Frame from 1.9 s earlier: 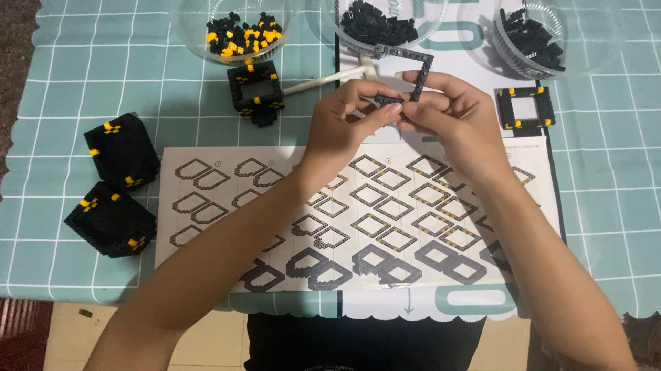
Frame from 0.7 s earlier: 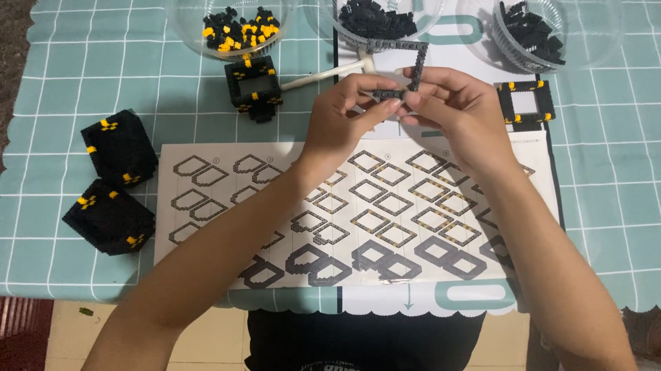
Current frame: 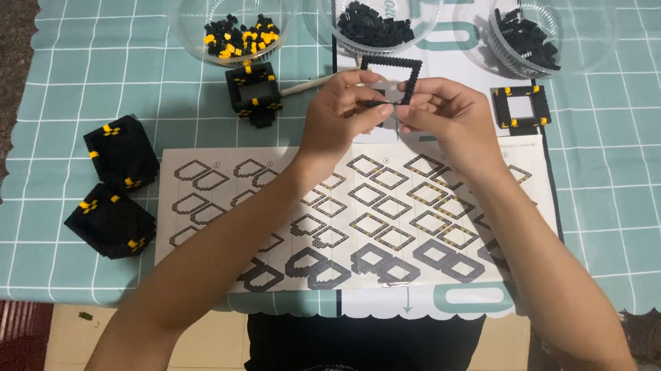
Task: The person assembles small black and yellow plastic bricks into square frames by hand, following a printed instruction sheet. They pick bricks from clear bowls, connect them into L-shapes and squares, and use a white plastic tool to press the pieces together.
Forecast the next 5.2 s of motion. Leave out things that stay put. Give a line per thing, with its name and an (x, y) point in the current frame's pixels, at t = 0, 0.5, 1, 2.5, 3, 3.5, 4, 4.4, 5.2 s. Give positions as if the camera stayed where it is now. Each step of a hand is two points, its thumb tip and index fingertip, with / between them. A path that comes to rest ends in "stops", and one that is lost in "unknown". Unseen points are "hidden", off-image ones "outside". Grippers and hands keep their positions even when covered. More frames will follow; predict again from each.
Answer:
black brick square frame, partly built: (391, 80) (391, 79) (395, 82) (423, 67) (424, 65) (412, 76) (406, 81) stops
tiny black brick: hidden hidden hidden hidden (353, 22) (385, 98) stops
left hand: (388, 105)/(378, 79) (389, 105)/(371, 74) (387, 109)/(367, 74) outside (333, 42)/(346, 29) (375, 105)/(378, 95) stops
right hand: (402, 113)/(402, 94) (403, 112)/(404, 92) (393, 115)/(389, 100) (425, 89)/(437, 95) (422, 93)/(433, 94) (409, 95)/(402, 88) (399, 106)/(400, 90) stops

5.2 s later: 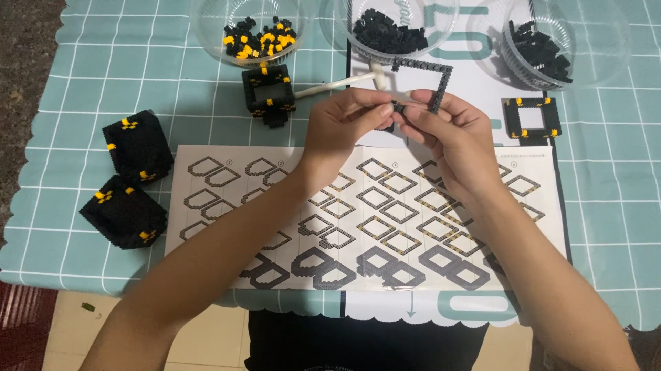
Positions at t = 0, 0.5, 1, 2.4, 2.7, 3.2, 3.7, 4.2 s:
left hand: (388, 107)/(390, 97) (387, 106)/(376, 94) stops

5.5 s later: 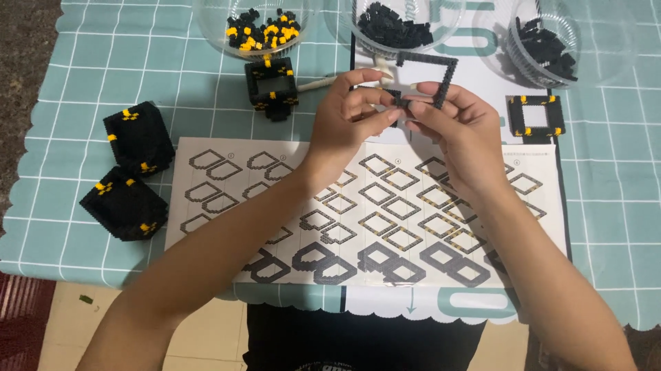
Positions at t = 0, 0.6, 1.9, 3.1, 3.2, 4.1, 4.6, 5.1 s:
black brick square frame, partly built: (426, 81) (449, 83) (438, 90) (424, 92) (426, 91) stops
left hand: (398, 115)/(382, 81) (451, 48)/(460, 37) unknown
right hand: (415, 107)/(419, 88) (439, 98)/(434, 92) (422, 109)/(420, 93) (410, 116)/(406, 99) (411, 116)/(408, 99) (415, 114)/(415, 94) stops

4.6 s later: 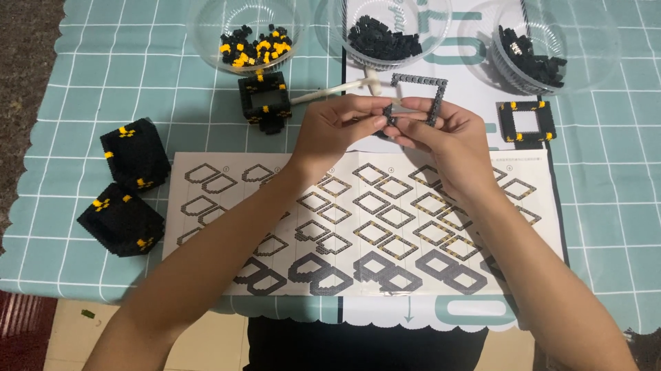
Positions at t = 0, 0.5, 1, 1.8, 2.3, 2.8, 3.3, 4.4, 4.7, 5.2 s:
black brick square frame, partly built: (416, 100) (416, 101) (413, 101) (416, 99) (414, 100) (415, 100) (412, 100) (412, 102) (411, 104) (375, 71)
left hand: (383, 117)/(385, 98) (382, 119)/(385, 100) (383, 120)/(385, 100) (387, 125)/(384, 93) (388, 126)/(386, 93) (387, 125)/(386, 91) (385, 128)/(383, 92) (384, 129)/(378, 91) (383, 129)/(378, 94) (353, 90)/(354, 70)
right hand: (399, 125)/(401, 107) (399, 127)/(400, 107) (397, 129)/(399, 108) (396, 124)/(402, 108) (394, 125)/(401, 108) (395, 126)/(403, 108) (395, 129)/(403, 109) (390, 132)/(397, 111) (392, 134)/(398, 112) (514, 42)/(517, 31)

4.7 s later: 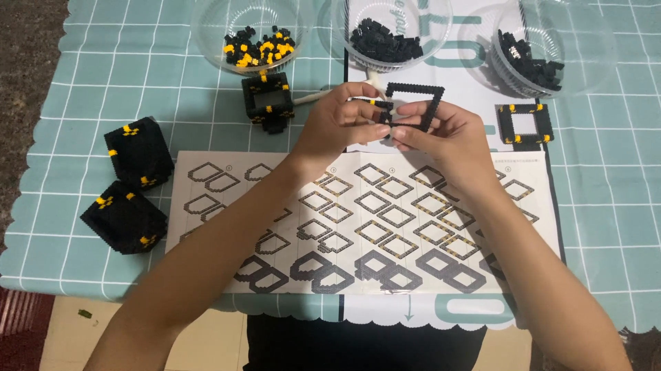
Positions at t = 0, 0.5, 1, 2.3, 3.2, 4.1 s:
black brick square frame, partly built: (413, 106) (377, 73) (368, 51) (406, 131) (395, 132) (401, 134)
short black brick: hidden hidden hidden (399, 118) (374, 105) (383, 114)
left hand: (385, 130)/(380, 96) (356, 91)/(357, 72) (351, 84)/(356, 62) (399, 139)/(401, 131) (379, 111)/(368, 112) (379, 123)/(377, 117)
right hand: (394, 135)/(400, 114) (513, 47)/(516, 35) (562, 52)/(543, 43) (401, 127)/(409, 105) (407, 128)/(407, 98) (411, 126)/(406, 101)

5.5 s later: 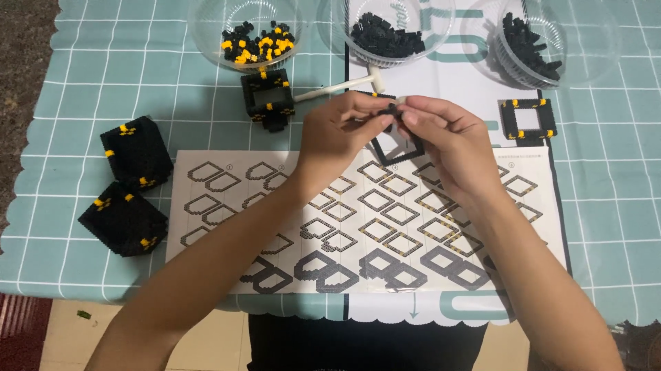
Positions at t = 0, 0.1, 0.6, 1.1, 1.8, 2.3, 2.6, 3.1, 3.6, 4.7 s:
left hand: (386, 118)/(387, 104) (385, 118)/(386, 106) (397, 118)/(399, 108) (396, 115)/(399, 110) (395, 115)/(396, 112) (396, 116)/(397, 113) (395, 117)/(397, 117) (394, 117)/(397, 118) (393, 119)/(395, 121) (382, 105)/(384, 90)
right hand: (405, 118)/(408, 99) (407, 117)/(407, 99) (417, 117)/(412, 100) (419, 117)/(415, 97) (419, 119)/(415, 97) (419, 119)/(414, 98) (418, 121)/(414, 100) (418, 120)/(415, 100) (415, 117)/(414, 99) (411, 118)/(406, 94)

